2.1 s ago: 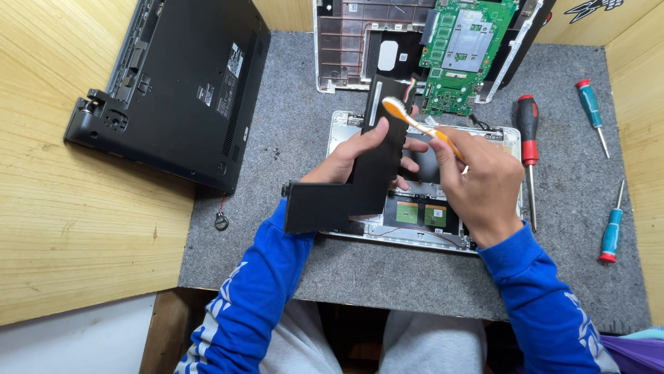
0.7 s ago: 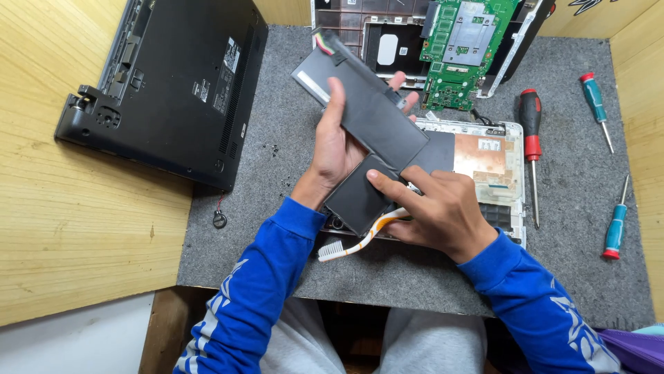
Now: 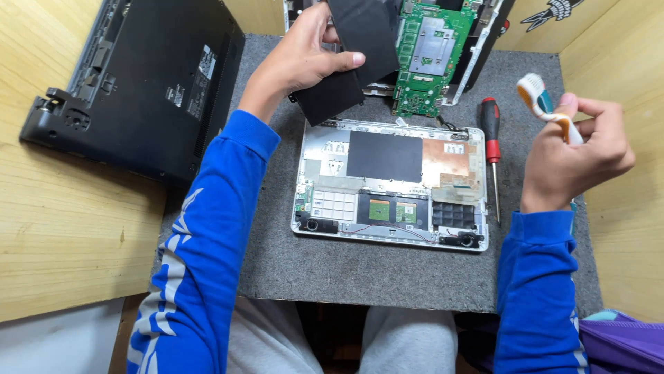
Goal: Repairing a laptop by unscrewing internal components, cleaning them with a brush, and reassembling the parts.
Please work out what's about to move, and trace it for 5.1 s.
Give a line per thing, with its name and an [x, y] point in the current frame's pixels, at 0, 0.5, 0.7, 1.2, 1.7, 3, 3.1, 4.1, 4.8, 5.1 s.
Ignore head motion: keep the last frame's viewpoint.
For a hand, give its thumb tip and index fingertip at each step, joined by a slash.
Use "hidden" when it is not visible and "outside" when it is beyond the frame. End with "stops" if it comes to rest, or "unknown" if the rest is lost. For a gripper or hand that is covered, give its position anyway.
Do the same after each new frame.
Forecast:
black L-shaped laptop battery: [358, 50] [382, 48] [390, 54] [389, 67] [398, 64] [377, 72] stops
orange and white toothbrush: [562, 123] [524, 119] [481, 128] [413, 149] [528, 101] [500, 128] stops
large red and black screwdriver: [493, 151] [493, 151] [493, 151] [493, 151] [493, 151] [472, 146] [479, 139] [280, 152] [207, 173] [217, 173]
left hand: [361, 57]/[335, 36] [362, 71]/outside [353, 78]/[351, 18] [338, 123]/[334, 121] [343, 111]/[355, 66] [357, 166]/[360, 140] [359, 171]/[361, 139] [327, 105]/[345, 94] [322, 132]/[347, 116] [322, 132]/[349, 114]
right hand: [573, 95]/[572, 111] [531, 105]/[539, 117] [476, 116]/[490, 115] [418, 152]/[433, 125] [531, 106]/[549, 102] [478, 142]/[500, 116] [495, 129]/[505, 114] [336, 129]/[357, 108] [324, 145]/[346, 125] [328, 147]/[351, 123]

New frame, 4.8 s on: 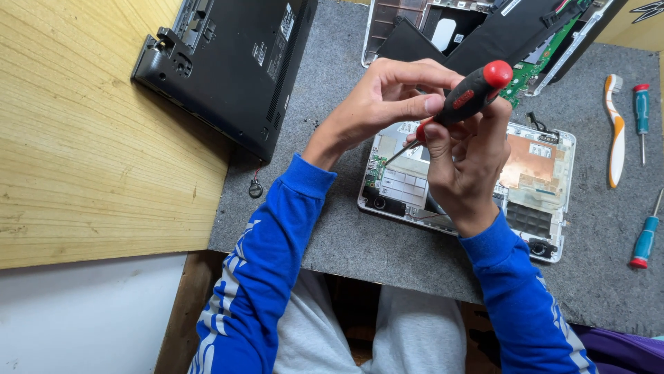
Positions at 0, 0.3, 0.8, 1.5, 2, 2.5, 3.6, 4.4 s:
large red and black screwdriver: [430, 129] [435, 130] [425, 126] [418, 109] [426, 96] [405, 101] [524, 86] [434, 118]
left hand: [441, 105]/[466, 90] [442, 105]/[469, 89] [435, 100]/[475, 69] [471, 116]/[477, 72] [457, 100]/[456, 25] [429, 66]/[447, 26] [429, 93]/[413, 120] [415, 62]/[435, 80]
right hand: [433, 120]/[461, 101] [439, 123]/[468, 99] [422, 124]/[445, 98] [415, 129]/[414, 110] [403, 125]/[405, 124] [395, 132]/[400, 131] [458, 101]/[467, 91] [396, 152]/[400, 144]

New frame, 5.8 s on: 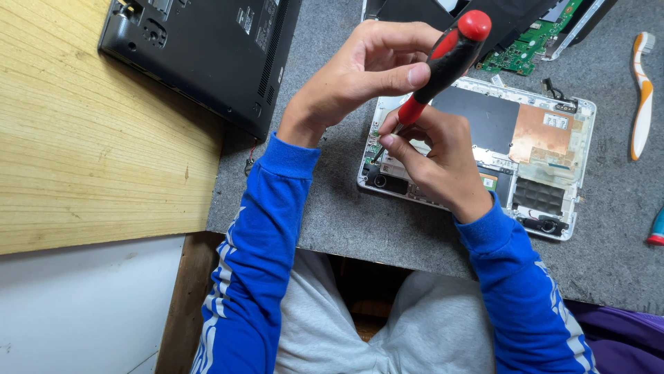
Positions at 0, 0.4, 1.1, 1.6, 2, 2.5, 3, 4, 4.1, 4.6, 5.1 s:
large red and black screwdriver: [412, 109] [411, 111] [396, 118] [389, 116] [384, 118] [413, 88] [425, 107] [395, 109] [407, 99] [400, 104] [418, 96]
left hand: [427, 73]/[459, 62] [428, 72]/[463, 61] [408, 113]/[394, 56] [385, 85]/[455, 19] [460, 111]/[411, 22] [435, 83]/outside [392, 74]/[400, 48] [485, 99]/[436, 6] [445, 91]/[444, 5] [457, 104]/outside [442, 90]/outside
right hand: [381, 135]/[383, 135] [383, 136]/[382, 136] [365, 157]/[384, 111] [381, 138]/[374, 143] [388, 138]/[402, 153] [386, 136]/[369, 110] [379, 140]/[370, 113] [397, 151]/[397, 149] [395, 144]/[365, 120] [391, 147]/[368, 121] [384, 144]/[385, 138]

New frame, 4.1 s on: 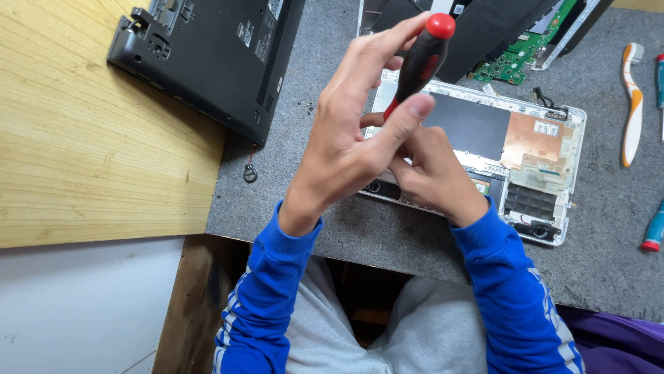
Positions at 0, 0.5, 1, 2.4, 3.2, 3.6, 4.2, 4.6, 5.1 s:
large red and black screwdriver: [394, 108] [391, 113] [408, 105] [413, 98] [411, 102] [392, 123] [388, 115] [401, 126] [482, 90]
left hand: [425, 100]/[421, 22] [436, 113]/[382, 12] [418, 100]/[385, 16] [435, 96]/[447, 32] [432, 103]/[443, 39] [444, 124]/[428, 35] [417, 108]/[413, 47] [401, 92]/[400, 49] [378, 139]/[389, 117]
right hand: [387, 151]/[357, 128] [383, 154]/[360, 130] [376, 151]/[377, 145] [385, 154]/[370, 136] [387, 156]/[363, 138] [370, 156]/[369, 140] [383, 157]/[374, 149] [372, 153]/[380, 152] [403, 116]/[413, 96]

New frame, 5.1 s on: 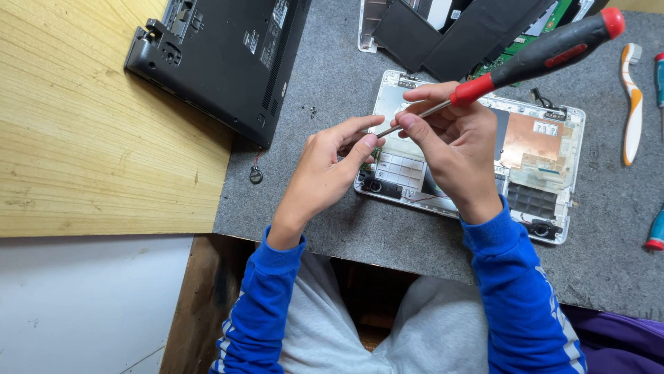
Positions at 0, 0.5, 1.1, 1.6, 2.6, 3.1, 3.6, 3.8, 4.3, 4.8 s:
orange and white toothbrush: [634, 101] [634, 101] [634, 101] [634, 101] [502, 130] [435, 145] [426, 194] [417, 188] [456, 127] [477, 107]
large red and black screwdriver: [472, 90] [594, 59] [618, 147] [607, 149] stops
small green circuit board: [371, 159] [371, 159] [371, 159] [380, 132] [398, 75] [401, 85] [396, 84] [396, 86] [399, 92] [400, 85]
small teal screwdriver with red cap: [659, 226] [659, 226] [659, 226] outside hidden hidden hidden [649, 218] stops
left hand: [375, 139]/[386, 118] [352, 83]/[364, 79] [370, 111]/[368, 100] [368, 156]/[367, 158] [394, 80]/[399, 67] [393, 89]/[402, 78] [391, 90]/[399, 79] [390, 90]/[399, 79] [395, 91]/[405, 81] [397, 86]/[406, 77]
right hand: [398, 117]/[407, 97] [499, 83]/[512, 60] [602, 182]/[616, 170] [656, 237]/outside unknown

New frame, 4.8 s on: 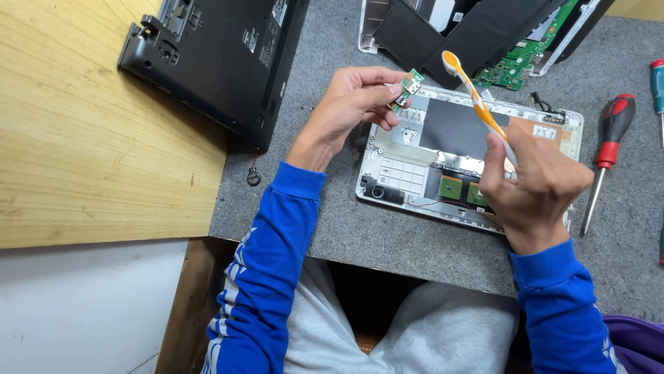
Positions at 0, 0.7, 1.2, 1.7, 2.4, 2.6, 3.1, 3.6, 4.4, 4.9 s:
orange and white toothbrush: [486, 115] [397, 210] [503, 185] [548, 171] [625, 148] stops
small green circuit board: [406, 90] [392, 99] [396, 103] [402, 109] [406, 131] [404, 142] [387, 156] [375, 159] [373, 172] [372, 171]
left hand: [402, 91]/[410, 82] [387, 96]/[398, 89] [387, 105]/[398, 103] [390, 107]/[398, 110] [400, 121]/[413, 112] [404, 139]/[416, 131] [383, 139]/[393, 140] [371, 116]/[378, 124] [369, 125]/[377, 122] [373, 137]/[381, 107]
right hand: [490, 139]/[495, 150] [410, 225]/[421, 244] [514, 207]/[519, 205] unknown

